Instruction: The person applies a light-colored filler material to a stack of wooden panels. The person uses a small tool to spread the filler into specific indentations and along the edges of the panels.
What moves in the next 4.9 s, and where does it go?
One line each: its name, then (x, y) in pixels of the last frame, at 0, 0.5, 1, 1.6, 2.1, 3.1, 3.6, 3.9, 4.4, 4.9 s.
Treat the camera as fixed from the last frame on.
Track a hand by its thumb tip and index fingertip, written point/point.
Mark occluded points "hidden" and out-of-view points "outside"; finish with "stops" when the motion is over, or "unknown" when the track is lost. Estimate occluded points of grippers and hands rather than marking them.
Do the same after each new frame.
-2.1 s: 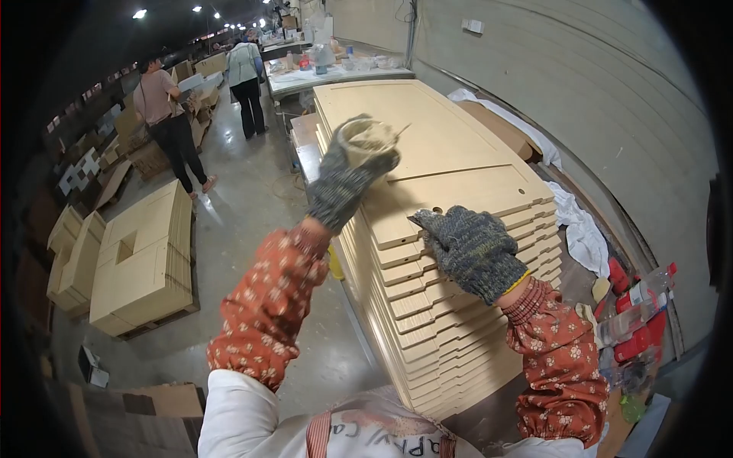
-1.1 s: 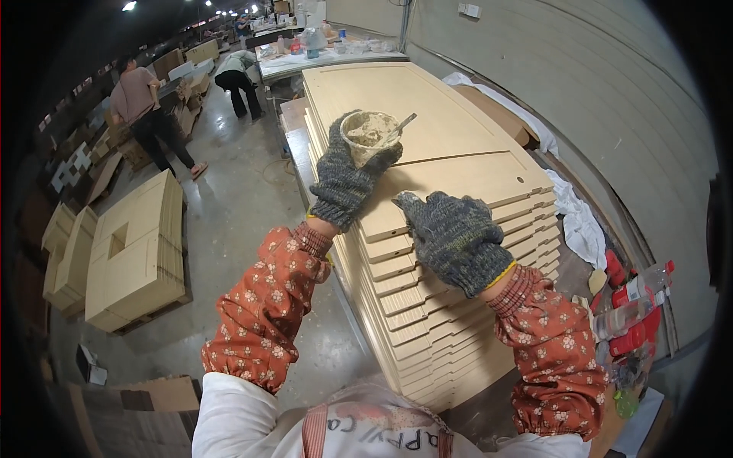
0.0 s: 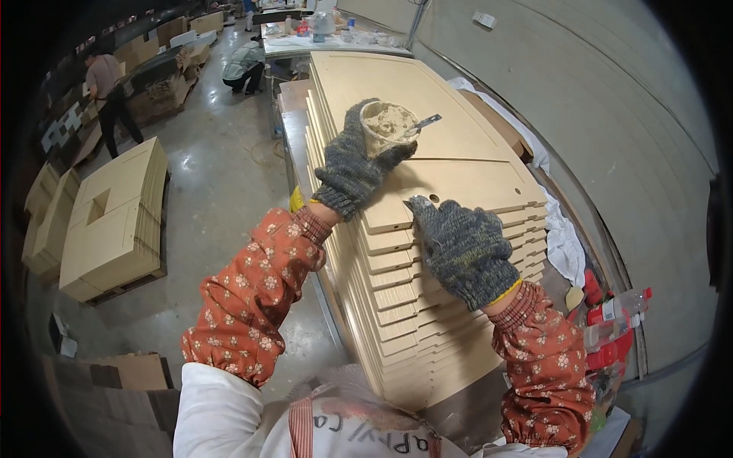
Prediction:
small flat metal scraper blade: (412, 206) (418, 198) (408, 195) (407, 196) (399, 214) (403, 204) (403, 207) (407, 194) stops
right hand: (433, 235)/(427, 205) (434, 216)/(423, 192) (419, 215)/(410, 193) (424, 224)/(418, 199) (417, 223)/(405, 203) (420, 219)/(412, 194) (417, 219)/(407, 197) (419, 219)/(411, 192) (418, 230)/(409, 202) (417, 222)/(414, 196)

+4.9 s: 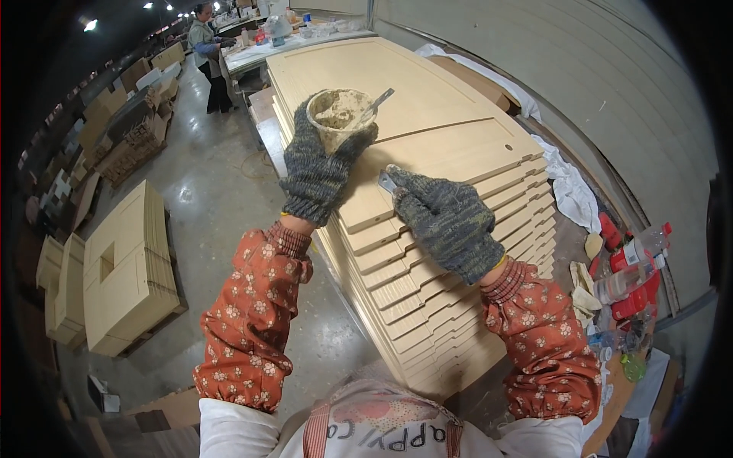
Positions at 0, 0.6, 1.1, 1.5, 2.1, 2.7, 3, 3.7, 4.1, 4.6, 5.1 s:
small flat metal scraper blade: (388, 183) (391, 183) (389, 185) (379, 195) (381, 189) (388, 182) (385, 185) (388, 191) stops
right hand: (403, 207)/(394, 179) (401, 206)/(394, 183) (402, 208)/(392, 185) (404, 217)/(390, 195) (403, 197)/(393, 187) (409, 200)/(392, 178) (408, 208)/(391, 184) (409, 216)/(390, 197) (409, 213)/(391, 189) (401, 204)/(391, 184) (403, 205)/(395, 184)

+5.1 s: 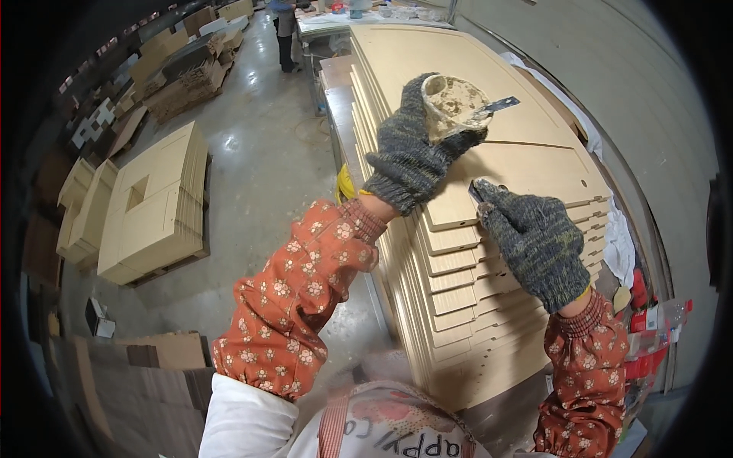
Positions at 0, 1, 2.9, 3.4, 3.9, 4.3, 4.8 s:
plastic cup of beige filler: (456, 105) (460, 103) (475, 99) (444, 99) (402, 118) (443, 353) (454, 402)
small flat metal scraper blade: (476, 194) (475, 188) hidden hidden hidden hidden (527, 420)
narrow dark-handled filler spatula: (490, 108) (494, 104) hidden (479, 96) (415, 71) (443, 321) (474, 396)
left hand: (479, 135)/(439, 88) (482, 135)/(439, 81) (483, 116)/(460, 79) (466, 137)/(437, 79) (416, 123)/(415, 101) (454, 389)/(467, 318) (442, 425)/(474, 387)
right hand: (486, 212)/(481, 189) (494, 208)/(488, 185) (493, 258)/(487, 225) outside (544, 422)/(555, 410) (532, 402)/(551, 388) (471, 403)/(487, 373)

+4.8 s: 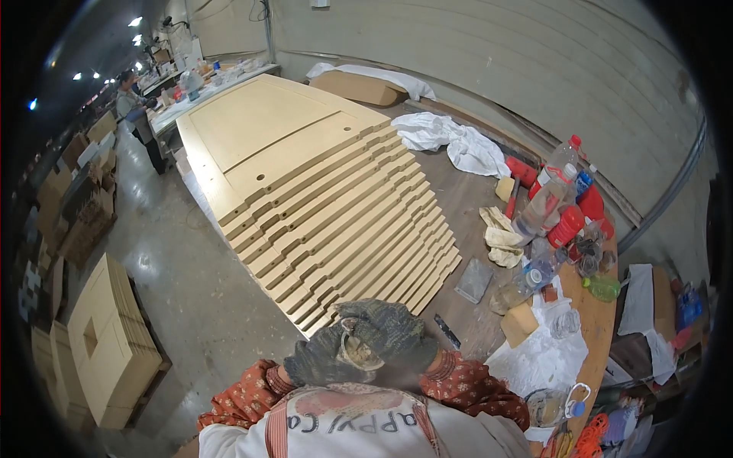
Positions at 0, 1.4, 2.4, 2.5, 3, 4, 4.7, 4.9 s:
plastic cup of beige filler: (360, 348) (368, 283) (339, 281) (326, 285) (286, 300) (293, 314) (253, 285) (243, 275)
narrow dark-handled filler spatula: (348, 329) (380, 279) (374, 262) (365, 267) (324, 251) (290, 299) (243, 272) (222, 253)
left hand: (366, 372)/(369, 328) (383, 306)/(366, 254) (358, 303)/(328, 253) (349, 305)/(319, 258) (314, 317)/(278, 275) (301, 317)/(278, 287) (255, 296)/(264, 258) (244, 287)/(258, 253)
right hand: (351, 336)/(343, 305) (416, 293)/(400, 270) (387, 265)/(377, 256) (376, 269)/(365, 261) (332, 252)/(325, 250) (314, 308)/(295, 285) (249, 286)/(261, 265) (227, 269)/(238, 247)

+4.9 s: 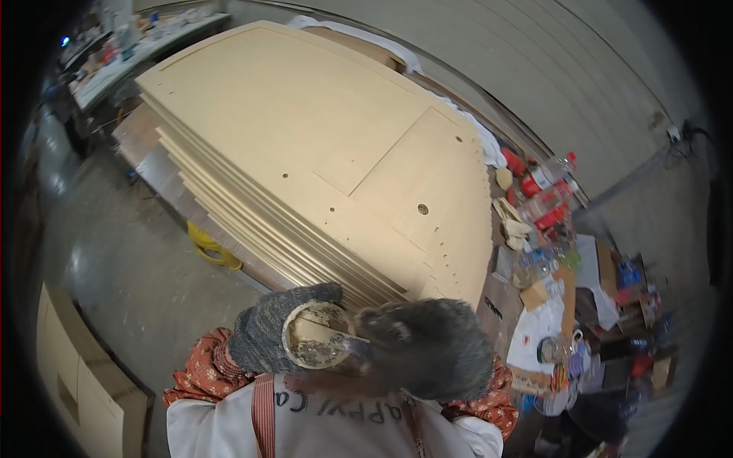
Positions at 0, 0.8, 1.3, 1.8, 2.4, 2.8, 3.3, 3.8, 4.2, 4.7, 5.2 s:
plastic cup of beige filler: (318, 334) (237, 288) (190, 239) (244, 89) (255, 91) (295, 92) (354, 122) (376, 123) (381, 122) (372, 123) (372, 121)
small flat metal scraper blade: (493, 307) (493, 307) (493, 307) (493, 307) (474, 354) (459, 386) (470, 279) (419, 241) (417, 247) (417, 262) (417, 241)
narrow dark-handled filler spatula: (334, 338) (262, 294) (233, 251) (262, 32) (311, 54) (349, 75) (399, 108) (423, 115) (427, 118) (421, 116) (418, 113)
left hand: (327, 351)/(332, 299) (263, 315)/(246, 247) (223, 247)/(203, 196) (232, 118)/(235, 86) (241, 120)/(250, 76) (278, 121)/(293, 95) (381, 157)/(386, 109) (391, 149)/(380, 101) (391, 156)/(382, 105) (390, 146)/(380, 101) (393, 149)/(384, 100)
right hand: (369, 362)/(372, 325) (414, 270)/(410, 234) (490, 289)/(493, 268) (487, 332)/(491, 324) (459, 385)/(470, 362) (473, 383)/(473, 378) (489, 302)/(483, 282) (439, 256)/(434, 229) (437, 266)/(429, 238) (435, 274)/(420, 249) (433, 260)/(429, 233)

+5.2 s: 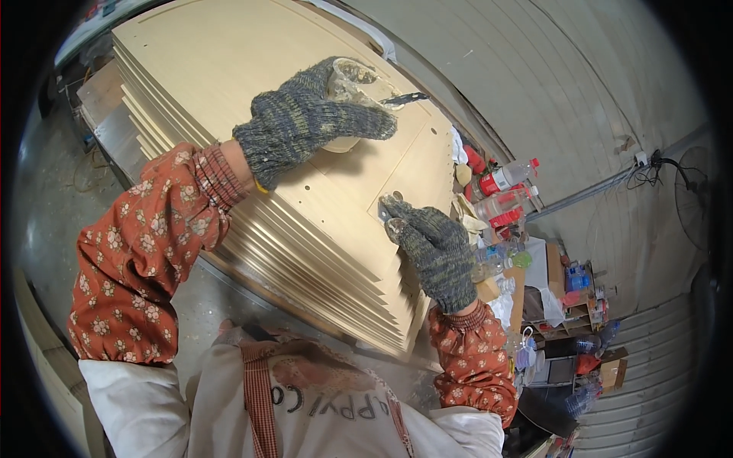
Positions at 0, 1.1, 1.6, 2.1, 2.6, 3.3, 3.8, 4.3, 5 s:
plastic cup of beige filler: (356, 101) (351, 100) (356, 99) (354, 99) (352, 100) (358, 102) (340, 105) (336, 103) (332, 103)
narrow dark-handled filler spatula: (399, 100) (394, 100) (400, 99) (397, 99) (396, 100) (399, 102) (381, 98) (375, 96) (372, 92)
left hand: (373, 128)/(369, 84) (377, 126)/(371, 85) (373, 125)/(364, 85) (367, 122)/(361, 83) (370, 125)/(364, 84) (384, 129)/(379, 89) (352, 151)/(371, 107) (346, 129)/(356, 89) (350, 115)/(349, 83)
right hand: (396, 231)/(393, 207) (389, 243)/(380, 224) (397, 235)/(391, 210) (398, 226)/(396, 204) (396, 230)/(390, 210) (402, 230)/(395, 211) (384, 241)/(373, 222) (389, 224)/(377, 209) (380, 223)/(370, 203)

